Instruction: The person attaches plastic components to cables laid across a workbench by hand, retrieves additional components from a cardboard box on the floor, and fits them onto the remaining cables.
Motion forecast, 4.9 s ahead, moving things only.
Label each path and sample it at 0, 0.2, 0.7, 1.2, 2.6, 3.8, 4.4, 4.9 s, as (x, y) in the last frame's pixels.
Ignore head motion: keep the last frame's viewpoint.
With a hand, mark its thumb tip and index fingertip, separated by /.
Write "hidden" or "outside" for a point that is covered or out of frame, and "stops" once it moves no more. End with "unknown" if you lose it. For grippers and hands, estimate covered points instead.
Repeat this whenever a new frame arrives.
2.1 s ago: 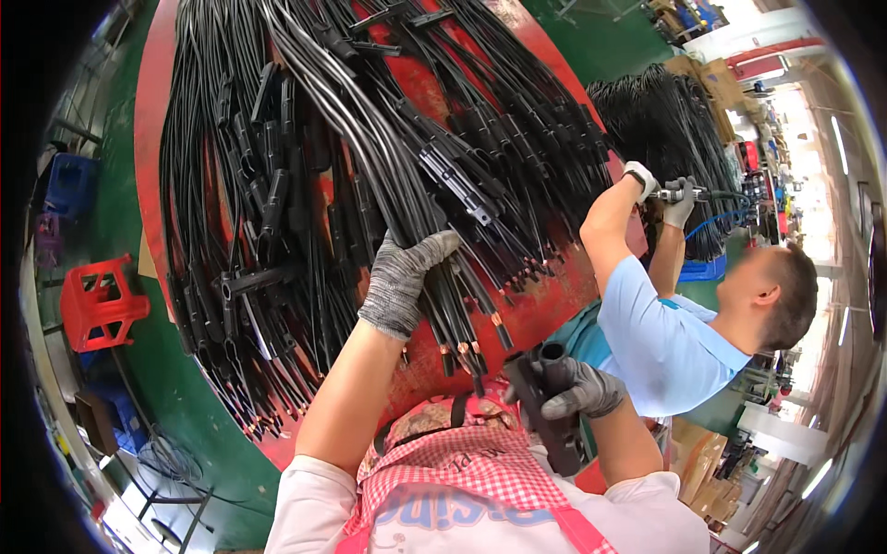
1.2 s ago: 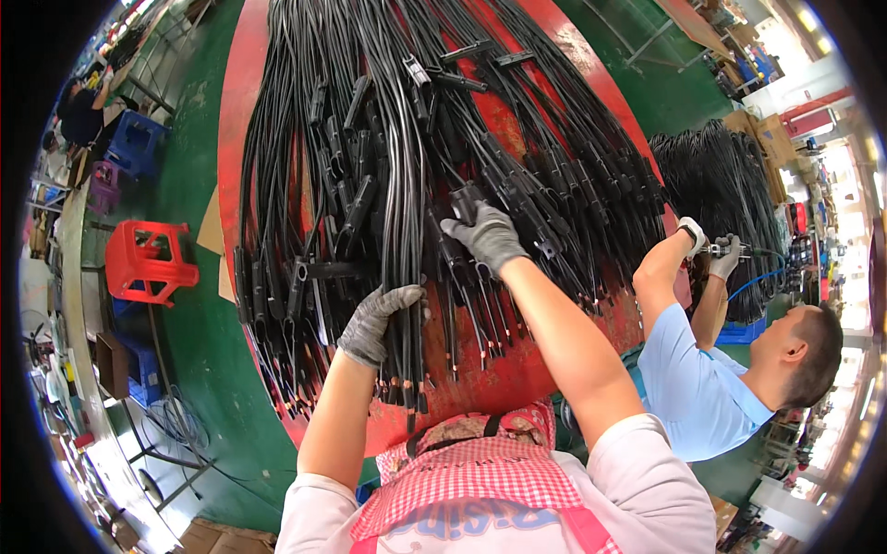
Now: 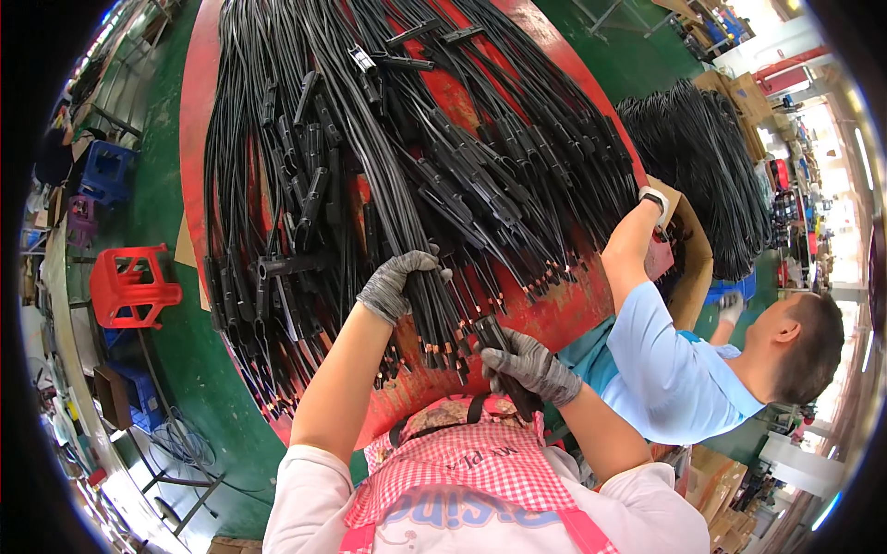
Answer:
bundle of black cables: (410, 242) (413, 243) (411, 244) (347, 260) (411, 244) (371, 262) (366, 265) (368, 289)
first handful of black plastic sleeves: (507, 367) (528, 384) (490, 369) (421, 197) (525, 379) (419, 215) hidden hidden
second handful of black plastic sleeves: (402, 62) (402, 62) (402, 62) (402, 62) (402, 62) (402, 62) (399, 59) (427, 47)
left hand: (427, 258)/(432, 248) (431, 258)/(436, 256) (436, 262)/(437, 261) (366, 289)/(372, 277) (441, 259)/(447, 258) (394, 283)/(393, 275) (389, 305)/(388, 288) (395, 315)/(396, 306)
right hand: (489, 354)/(483, 347) (505, 369)/(497, 365) (466, 344)/(465, 344) (399, 174)/(417, 166) (526, 354)/(515, 371) (426, 268)/(427, 277) (413, 90)/(426, 75) (442, 28)/(450, 28)

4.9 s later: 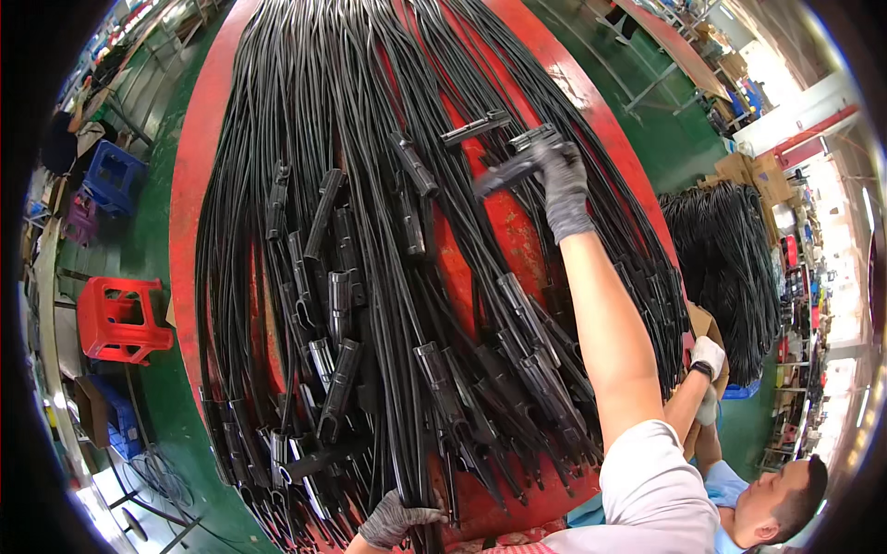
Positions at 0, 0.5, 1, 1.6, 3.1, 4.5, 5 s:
bundle of black cables: (413, 478) (419, 477) (419, 479) (433, 463) (411, 458) (457, 462) (421, 459)
second handful of black plastic sleeves: (513, 169) (512, 172) (512, 492) (489, 518) (489, 506) outside (491, 517)
left hand: (445, 514)/(443, 496) (445, 507)/(445, 499) (425, 510)/(449, 489) (465, 490)/(466, 472) (442, 485)/(438, 468) (494, 479)/(490, 471) (453, 487)/(446, 473)
right hand: (537, 146)/(545, 145) (516, 181)/(522, 176) (498, 460)/(474, 455) (465, 457)/(465, 441) (469, 454)/(479, 439) outside (478, 466)/(471, 463)

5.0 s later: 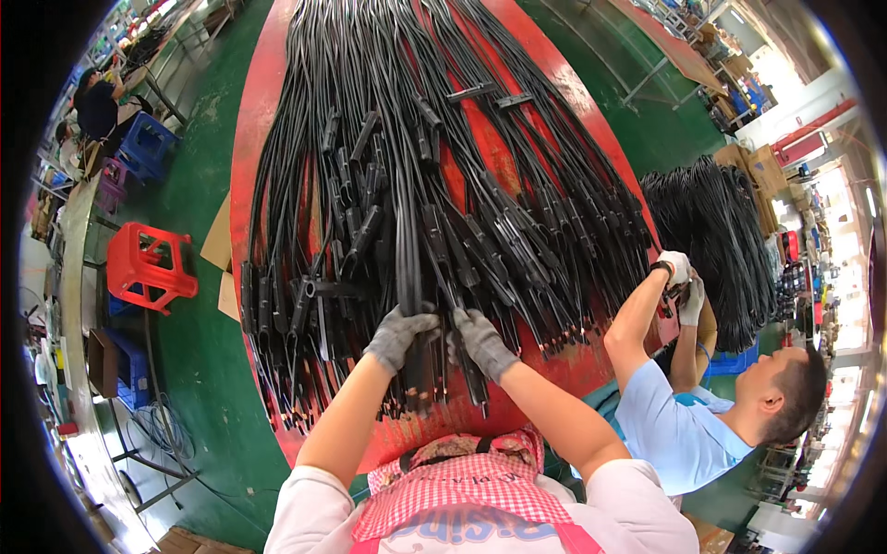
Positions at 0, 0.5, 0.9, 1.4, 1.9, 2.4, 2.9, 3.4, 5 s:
bundle of black cables: (409, 291) (402, 314) (400, 323) (414, 290) (462, 256) (455, 280) (412, 281) (389, 283) (364, 277)
third handful of black plastic sleeves: (424, 143) (424, 143) (430, 152) (489, 287) (562, 446) (546, 434) (483, 318) (506, 250) (456, 224)
left hand: (433, 318)/(429, 311) (423, 342)/(417, 325) (419, 346)/(420, 342) (435, 308)/(438, 299) (488, 265)/(489, 269) (490, 289)/(479, 284) (436, 297)/(432, 292) (404, 301)/(410, 294) (386, 308)/(379, 305)
right hand: (455, 311)/(452, 318) (451, 169)/(441, 157) (433, 164)/(421, 152) (522, 249)/(487, 239) (560, 436)/(533, 415) (534, 423)/(519, 409) (462, 293)/(463, 284) (488, 228)/(492, 229) (432, 210)/(453, 209)

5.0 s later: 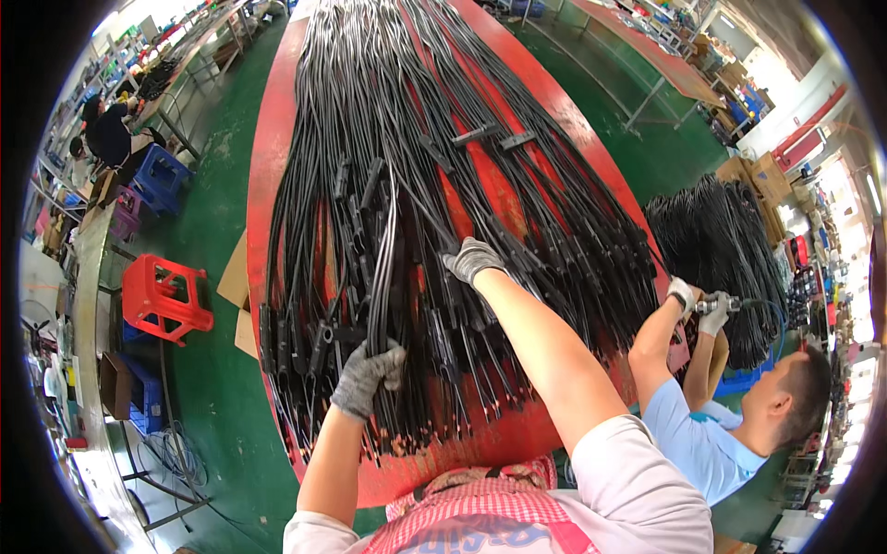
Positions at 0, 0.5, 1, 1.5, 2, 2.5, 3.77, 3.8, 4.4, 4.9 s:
bundle of black cables: (378, 325) (356, 345) hidden hidden hidden hidden (413, 328) (420, 326) (431, 331) (451, 317)
fourth handful of black plastic sleeves: (437, 154) (433, 154) (477, 154) (485, 139) (533, 156) (477, 138) (484, 378) (481, 382) (536, 451) (554, 481)
left hand: (400, 354)/(393, 350) (370, 378)/(369, 381) unknown
right hand: (441, 258)/(461, 255) (441, 186)/(458, 173) (485, 118)/(489, 122) (468, 134)/(467, 132) (525, 148)/(529, 152) (494, 185)/(490, 176) (499, 325)/(487, 322) (490, 328)/(476, 328) (559, 424)/(527, 430) (564, 466)/(523, 460)

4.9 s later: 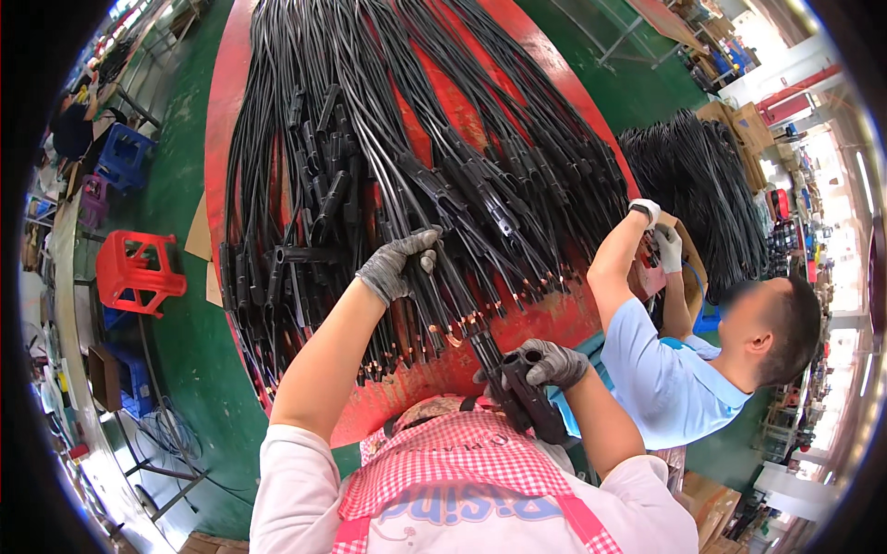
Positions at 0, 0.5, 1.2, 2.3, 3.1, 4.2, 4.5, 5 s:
bundle of black cables: (406, 224) (360, 242) (383, 214) (392, 229) (349, 220) (393, 227) (319, 209) (281, 213)
fourth handful of black plastic sleeves: (520, 392) (457, 325) (515, 387) (473, 354) (483, 280) (464, 294) (427, 202) hidden
left hand: (430, 233)/(435, 232) (383, 254)/(382, 258) (396, 221)/(413, 219) (418, 246)/(423, 242) (353, 234)/(370, 233) (424, 230)/(426, 232) (336, 218)/(350, 214) (282, 237)/(299, 232)
right hand: (536, 382)/(491, 378) (431, 293)/(428, 293) (499, 361)/(485, 360) (447, 318)/(448, 317) (477, 212)/(464, 240) (424, 243)/(435, 254) (397, 169)/(421, 158) (384, 181)/(378, 164)

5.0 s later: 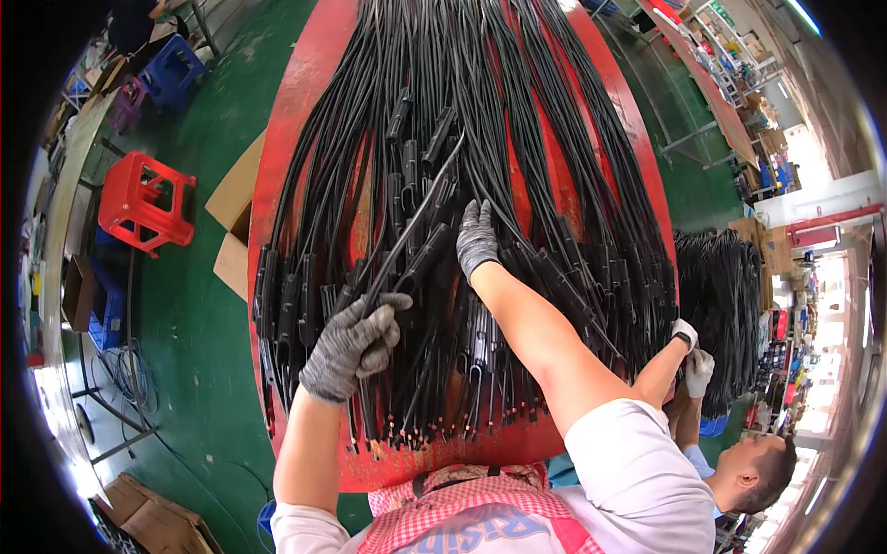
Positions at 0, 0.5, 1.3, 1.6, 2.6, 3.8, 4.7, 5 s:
bundle of black cables: (384, 277) (386, 281) (468, 305) (489, 308) hidden hidden hidden hidden
single black plastic sleeve: hidden (469, 212) (508, 402) (513, 396) hidden hidden hidden hidden
left hand: (384, 314)/(400, 305) (388, 314)/(405, 305) (494, 335)/(494, 323) (510, 322)/(504, 327) (449, 305)/(444, 294) (418, 402)/(368, 377) (419, 376)/(386, 361) (422, 374)/(388, 364)
right hand: (465, 239)/(462, 217) (469, 225)/(467, 223) (516, 443)/(529, 416) (523, 419)/(497, 396) (493, 356)/(481, 369) (425, 386)/(441, 363) (432, 361)/(442, 378) (430, 354)/(435, 370)

